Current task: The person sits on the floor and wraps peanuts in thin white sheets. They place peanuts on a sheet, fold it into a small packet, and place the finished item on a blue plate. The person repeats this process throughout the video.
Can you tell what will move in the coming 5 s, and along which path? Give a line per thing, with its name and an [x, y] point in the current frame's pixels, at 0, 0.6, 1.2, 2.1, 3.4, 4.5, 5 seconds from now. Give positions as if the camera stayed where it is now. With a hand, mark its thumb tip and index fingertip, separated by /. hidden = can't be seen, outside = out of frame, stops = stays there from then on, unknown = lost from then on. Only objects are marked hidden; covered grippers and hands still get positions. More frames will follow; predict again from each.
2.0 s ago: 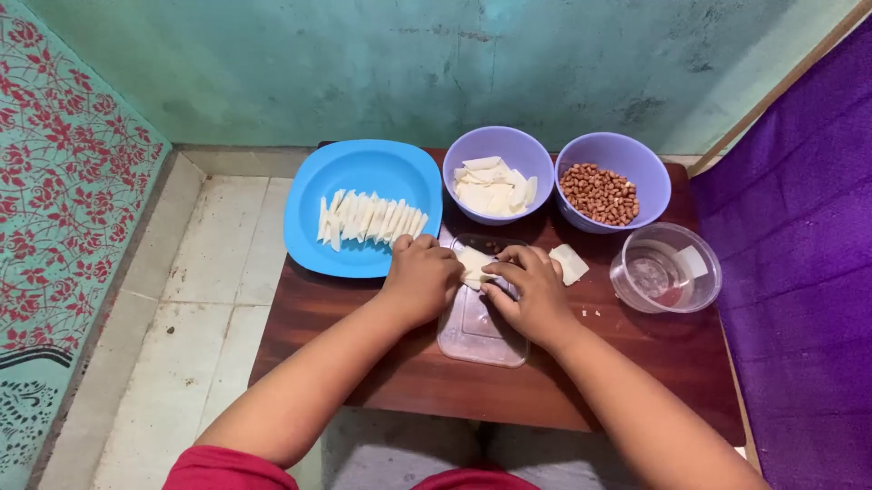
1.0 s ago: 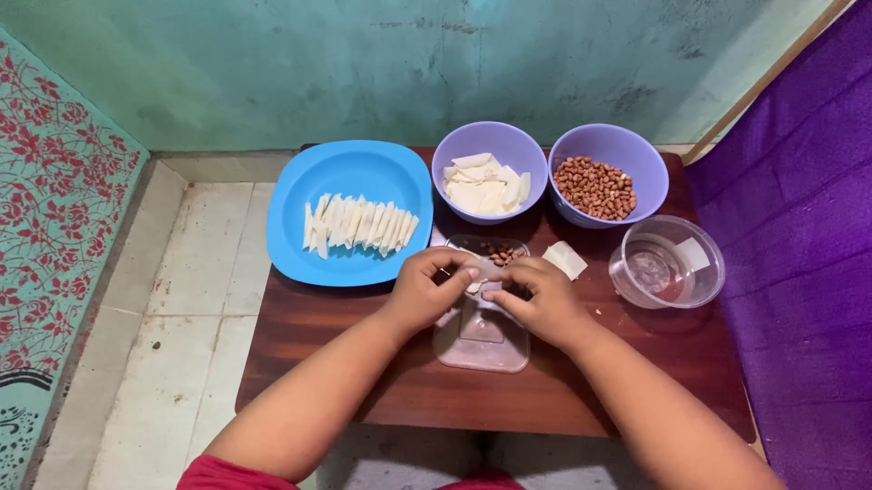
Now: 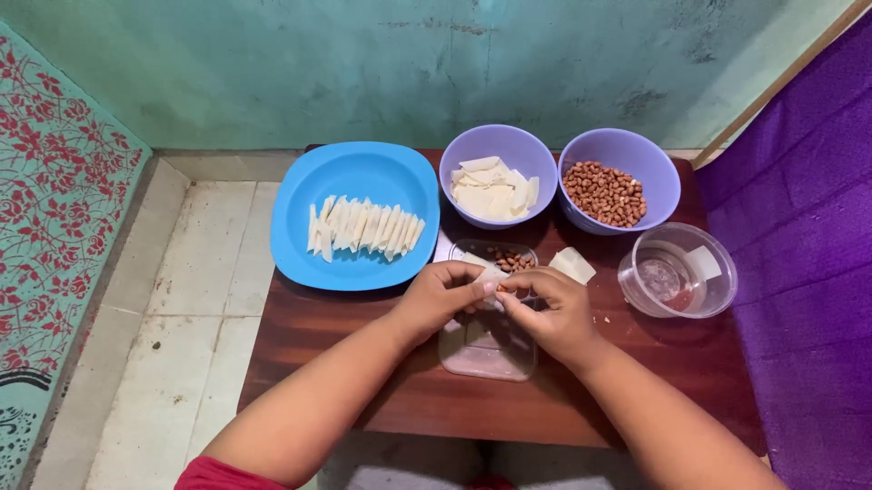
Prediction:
thin white wrapper sheet: [492, 279] [495, 271] [491, 274] [486, 262] [494, 276] [494, 284] [495, 284]
left hand: [492, 288]/[492, 279] [488, 284]/[492, 279] [488, 291]/[493, 278] [479, 273]/[483, 263] [490, 283]/[492, 283] [487, 299]/[492, 282] [487, 299]/[493, 285]
right hand: [501, 295]/[504, 285] [497, 295]/[498, 286] [497, 298]/[496, 285] [527, 294]/[528, 286] [496, 300]/[495, 294] [498, 301]/[502, 298] [500, 302]/[502, 296]

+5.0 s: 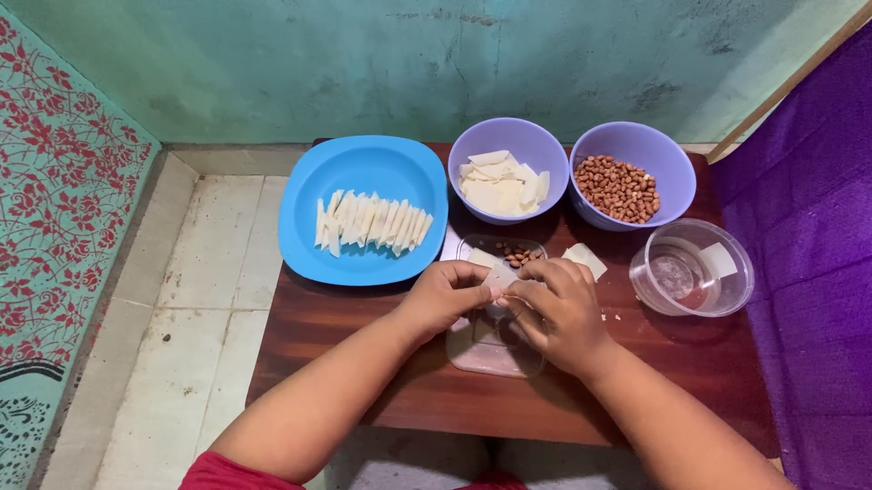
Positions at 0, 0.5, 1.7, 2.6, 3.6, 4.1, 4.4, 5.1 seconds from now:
thin white wrapper sheet: [500, 280] [501, 284] [500, 289] [503, 272] [493, 264] [496, 276] [503, 282] [508, 286]
left hand: [493, 296]/[499, 281] [498, 294]/[504, 283] [497, 302]/[500, 288] [507, 284]/[502, 280] [495, 277]/[492, 274] [492, 288]/[495, 278] [490, 288]/[493, 281] [493, 295]/[497, 291]
right hand: [505, 298]/[508, 292] [503, 299]/[504, 294] [521, 280]/[514, 277] [513, 284]/[511, 268] [496, 292]/[506, 244] [505, 281]/[501, 267] [502, 286]/[500, 272] [504, 292]/[506, 283]

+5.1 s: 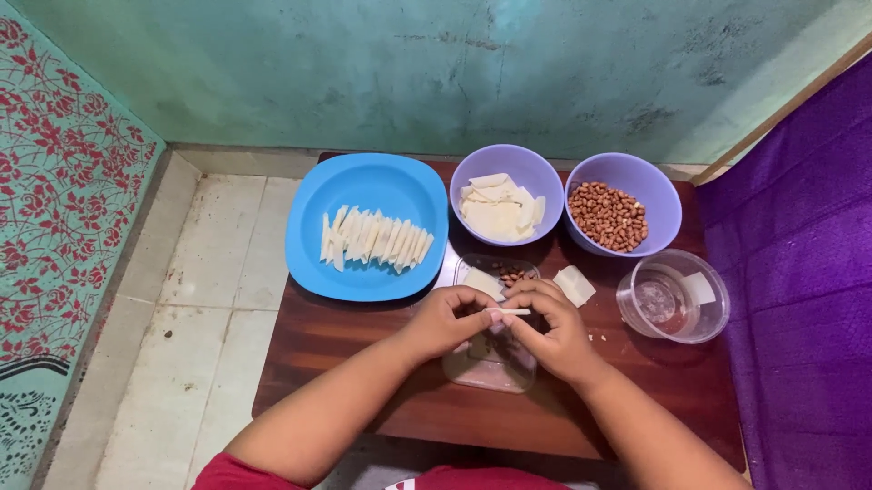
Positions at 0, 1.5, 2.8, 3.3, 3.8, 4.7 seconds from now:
thin white wrapper sheet: [507, 312] [500, 315] [366, 254] [328, 254] [327, 253] [336, 257]
left hand: [493, 319]/[497, 314] [496, 318]/[496, 312] [385, 251]/[386, 245] [324, 257]/[329, 265] [324, 263]/[324, 273] [482, 314]/[480, 299]

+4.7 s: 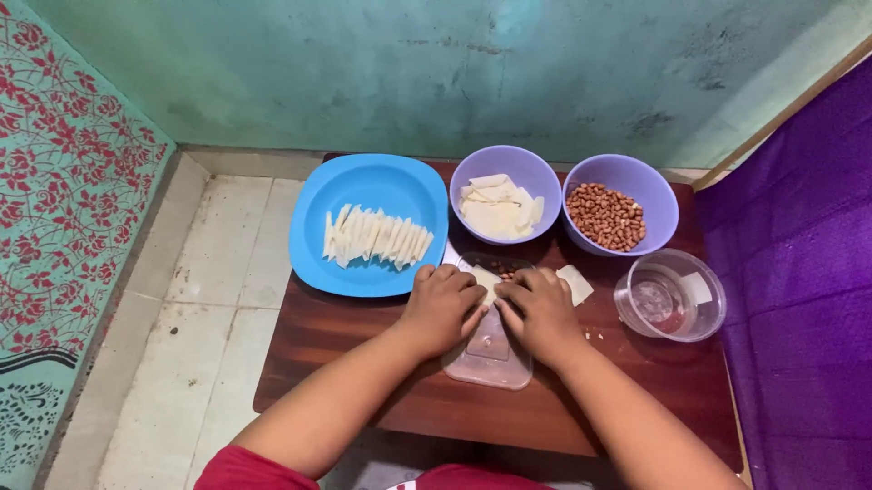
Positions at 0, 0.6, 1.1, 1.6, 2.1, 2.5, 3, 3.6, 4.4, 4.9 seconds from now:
thin white wrapper sheet: [486, 284] [488, 285] [501, 268] [498, 288] [498, 296] [500, 316] [501, 325] [497, 316] [499, 311] [489, 277]
left hand: [485, 307]/[483, 292] [485, 305]/[483, 285] [494, 298]/[485, 290] [489, 303]/[491, 290] [487, 305]/[497, 275] [494, 309]/[497, 306] [493, 313]/[494, 309] [495, 313]/[493, 305] [492, 312]/[493, 308] [468, 289]/[469, 285]
right hand: [500, 303]/[499, 295] [495, 300]/[498, 298] [520, 287]/[519, 284] [493, 312]/[496, 307] [510, 301]/[510, 274] [508, 306]/[514, 292] [499, 323]/[499, 304] [511, 314]/[502, 306] [509, 314]/[508, 306] [561, 279]/[559, 277]

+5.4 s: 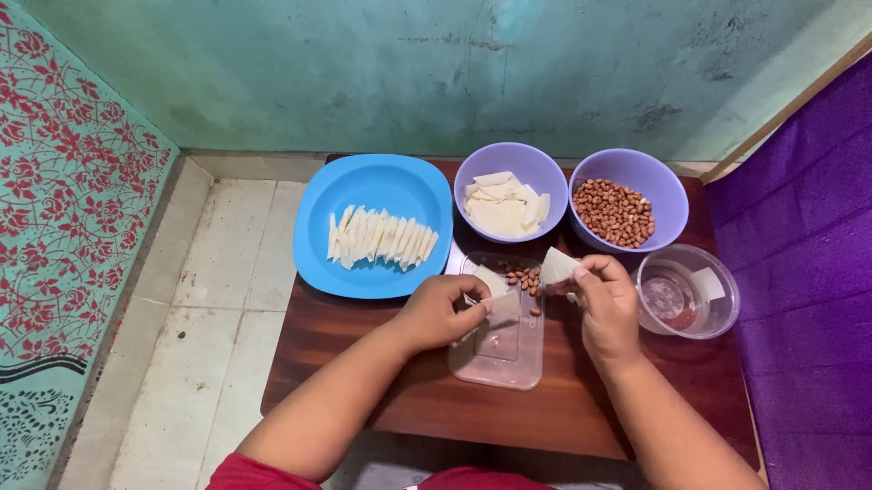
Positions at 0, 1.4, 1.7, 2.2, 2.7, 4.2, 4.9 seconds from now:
thin white wrapper sheet: [559, 267] [578, 280] stops
left hand: [482, 306]/[487, 301] [499, 304]/[504, 296] [502, 305]/[503, 295] [497, 302]/[504, 283] [501, 304]/[504, 279] [501, 308]/[503, 269] [502, 307]/[500, 270]
right hand: [581, 272]/[582, 268] [507, 307]/[503, 302] [507, 309]/[507, 296] [506, 314]/[506, 293] [504, 318]/[505, 294] [521, 307]/[523, 282] [507, 320]/[505, 297]

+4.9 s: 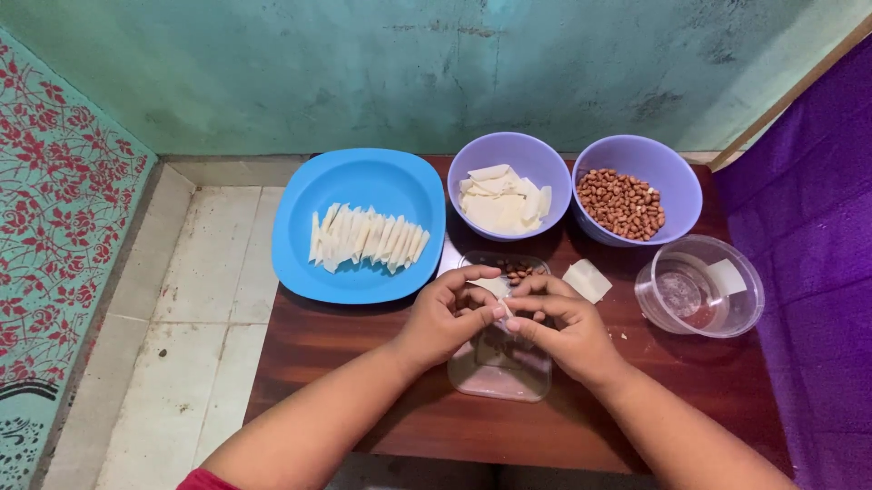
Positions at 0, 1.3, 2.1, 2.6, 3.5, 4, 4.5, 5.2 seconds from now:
left hand: [502, 313]/[499, 272] [507, 321]/[508, 303] [507, 324]/[512, 306] [503, 318]/[506, 308] stops
right hand: [508, 328]/[506, 302] [520, 319]/[512, 318] [519, 318]/[513, 320] [516, 319]/[512, 317] [518, 321]/[511, 316] [516, 321]/[512, 320] [518, 321]/[517, 323] [517, 324]/[517, 326]

